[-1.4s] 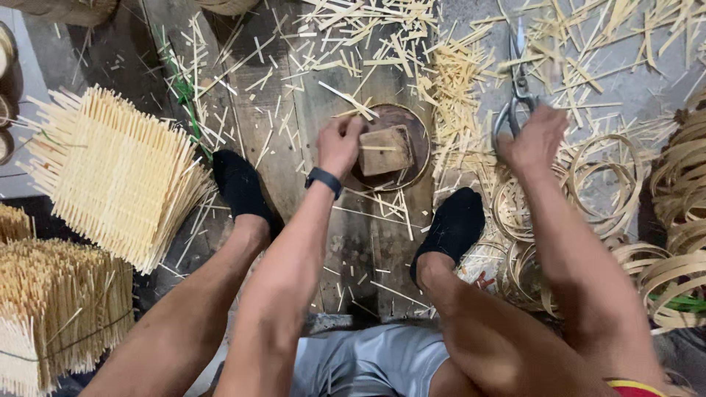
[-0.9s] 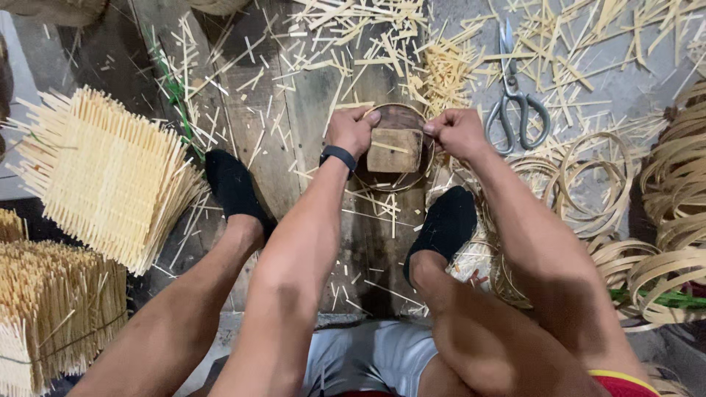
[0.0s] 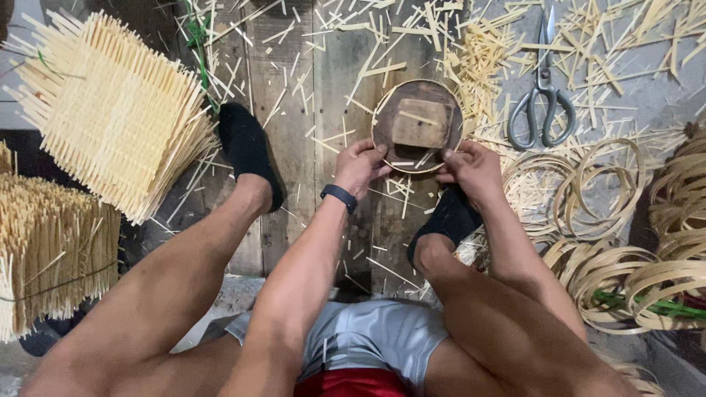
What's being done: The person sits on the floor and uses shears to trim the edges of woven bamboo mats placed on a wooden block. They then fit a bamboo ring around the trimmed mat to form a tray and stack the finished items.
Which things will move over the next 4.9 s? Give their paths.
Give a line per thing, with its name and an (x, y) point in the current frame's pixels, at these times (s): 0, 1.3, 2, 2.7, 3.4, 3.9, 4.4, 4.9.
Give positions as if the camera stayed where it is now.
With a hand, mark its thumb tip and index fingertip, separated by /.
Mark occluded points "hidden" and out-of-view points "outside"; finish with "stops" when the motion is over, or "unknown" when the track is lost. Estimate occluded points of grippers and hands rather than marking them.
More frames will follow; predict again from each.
round wooden mold block: (418, 125) (481, 150) (491, 151) (494, 158) (458, 133) (395, 125) (393, 114) (393, 114)
round woven bamboo tray: (417, 127) (377, 138) (383, 130) (326, 38) outside hidden hidden hidden
woven bamboo mat: (114, 112) (114, 112) (114, 112) (114, 112) (114, 112) (114, 112) (105, 106) (97, 70)
left hand: (383, 145)/(381, 139) (340, 135)/(336, 134) (359, 194)/(364, 180) unknown
right hand: (448, 148)/(451, 145) (506, 171)/(496, 124) (520, 172)/(508, 134) (519, 179)/(515, 147) (492, 153)/(467, 131) (429, 137)/(427, 136) (455, 134)/(446, 138) (466, 132)/(456, 136)

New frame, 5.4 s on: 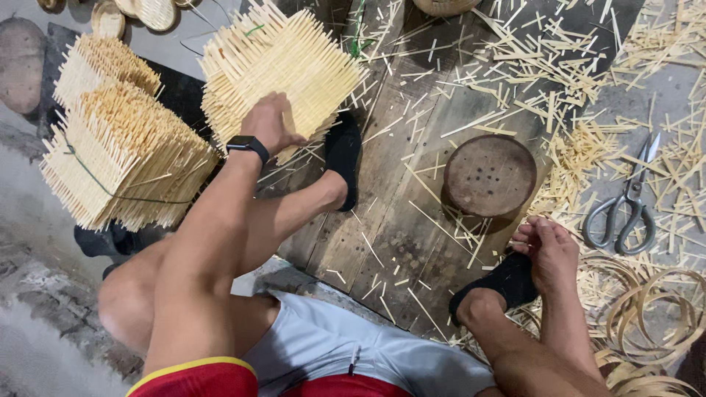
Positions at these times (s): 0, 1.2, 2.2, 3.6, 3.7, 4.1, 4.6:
woven bamboo mat: (282, 77) (262, 22) (491, 180) (488, 199) (487, 199) (498, 181) (483, 181)
left hand: (302, 143)/(285, 107) (237, 67)/(258, 47) (442, 169)/(436, 157) (480, 181)/(494, 146) (480, 181)/(494, 147) (467, 180)/(449, 141) (441, 169)/(432, 160)
right hand: (543, 220)/(531, 220) (558, 219)/(543, 217) (525, 205)/(531, 198) (496, 206)/(518, 148) (495, 206)/(515, 146) (521, 212)/(581, 194) (520, 205)/(526, 196)

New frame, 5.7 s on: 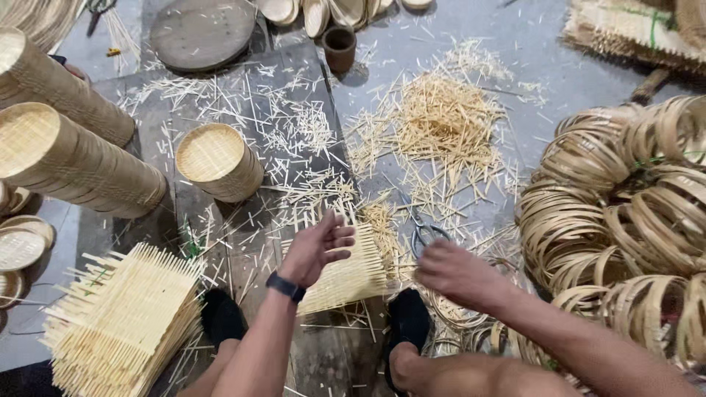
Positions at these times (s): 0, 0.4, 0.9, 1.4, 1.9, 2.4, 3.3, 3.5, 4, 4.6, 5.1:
woven bamboo mat: (336, 265) (336, 265) (336, 265) (336, 265) (336, 265) (336, 265) (336, 265) (336, 265) (330, 250) (330, 249) (334, 255)
thin bamboo ring: hidden (370, 279) (364, 312) (322, 246) (324, 245) (329, 249) (332, 252) (331, 250) (336, 254) stops
left hand: (330, 220)/(340, 229) (322, 232)/(316, 243) (296, 228)/(310, 266) (267, 223)/(282, 229) (273, 226)/(283, 226) (295, 256)/(289, 251) (301, 257)/(295, 254) (298, 256)/(293, 253) (313, 231)/(310, 225) (320, 224)/(322, 226) (332, 236)/(323, 227)
right hand: (434, 279)/(421, 272) (341, 232)/(347, 222) (317, 266)/(323, 258) (367, 199)/(355, 214) (355, 223)/(357, 219) (355, 235)/(357, 226) (357, 235)/(359, 229) (356, 234)/(359, 230) (322, 288)/(318, 238) (326, 224)/(332, 217) (365, 192)/(365, 200)

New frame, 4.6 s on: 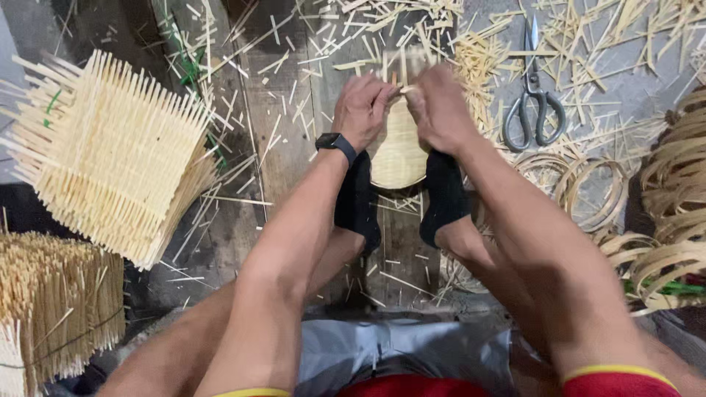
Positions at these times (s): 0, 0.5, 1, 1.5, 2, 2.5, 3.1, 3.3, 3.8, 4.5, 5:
metal shears: (532, 88) (532, 88) (528, 97) (514, 105) (446, 133) (454, 129) (455, 129) (454, 128) (445, 126) (455, 122) (453, 126)
woven bamboo mat: (398, 138) (396, 142) (413, 143) (405, 128) (398, 139) (395, 143) (400, 145) (396, 144) (398, 141) stops
left hand: (389, 93)/(389, 95) (402, 116)/(391, 97) (380, 175)/(385, 166) (420, 159)/(412, 118) (428, 159)/(379, 118) (412, 168)/(407, 116) (406, 171)/(404, 115) (402, 167)/(409, 116) (423, 160)/(388, 114) (425, 157)/(396, 107) (415, 162)/(405, 111)
right hand: (404, 101)/(412, 88) (480, 59)/(468, 71) (525, 152)/(543, 142) (501, 147)/(506, 139) (455, 157)/(484, 133) (463, 147)/(491, 125) (470, 142)/(492, 132) (471, 143)/(493, 129) (466, 146)/(489, 130) (472, 143)/(495, 128) (471, 148)/(495, 128)

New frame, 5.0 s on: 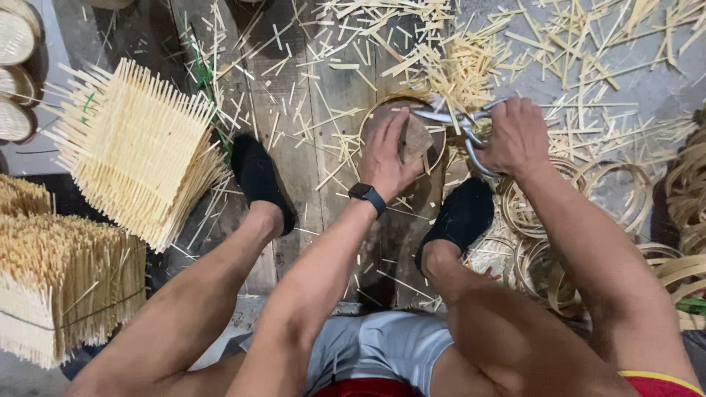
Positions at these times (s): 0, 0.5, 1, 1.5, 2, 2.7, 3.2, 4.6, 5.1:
metal shears: (462, 121) (460, 120) (467, 121) (472, 128) (541, 85) stops
round wooden mold block: (404, 135) (405, 137) (405, 142) (406, 147) (411, 152) (408, 154) (412, 150) (453, 159) (478, 150)
woven bamboo mat: (404, 135) (405, 137) (405, 142) (406, 147) (411, 152) (408, 154) (412, 152) (384, 140) (366, 114)
left hand: (415, 160)/(401, 109) (408, 164)/(419, 113) (420, 180)/(431, 136) (403, 182)/(434, 157) (394, 108)/(389, 102) (370, 123)/(367, 121) (374, 146)/(370, 142) (347, 112)/(354, 126) (402, 141)/(397, 120)
right hand: (482, 144)/(509, 123) (479, 139)/(503, 124) (489, 139)/(507, 124) (487, 146)/(507, 131) (477, 131)/(486, 121) (443, 159)/(449, 160) (448, 160)/(451, 164) (481, 143)/(460, 158) (515, 142)/(484, 142)

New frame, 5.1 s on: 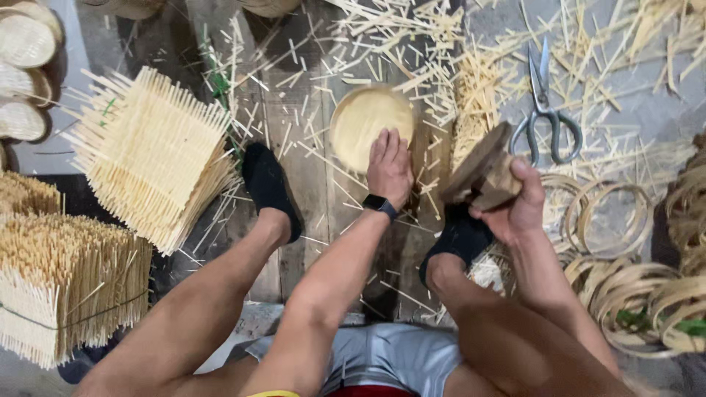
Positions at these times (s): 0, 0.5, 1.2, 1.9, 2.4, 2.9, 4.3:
round wooden mold block: (483, 168) (484, 177) (441, 157) (396, 161) (390, 187) hidden hidden
woven bamboo mat: (373, 128) outside outside hidden hidden hidden hidden
woven bamboo mat: (152, 151) (152, 151) (152, 151) (152, 146) (347, 126) (400, 158) (377, 182)
left hand: (407, 156)/(402, 136) outside (353, 74)/(347, 52) (206, 158)/(176, 137) (340, 177)/(350, 164) (357, 162)/(344, 146) (401, 220)/(411, 181)
right hand: (518, 162)/(488, 161) (522, 174)/(492, 170) (483, 163)/(441, 154) (432, 155)/(424, 165) (475, 146)/(443, 152) (435, 162)/(442, 153) (665, 176)/(647, 206)

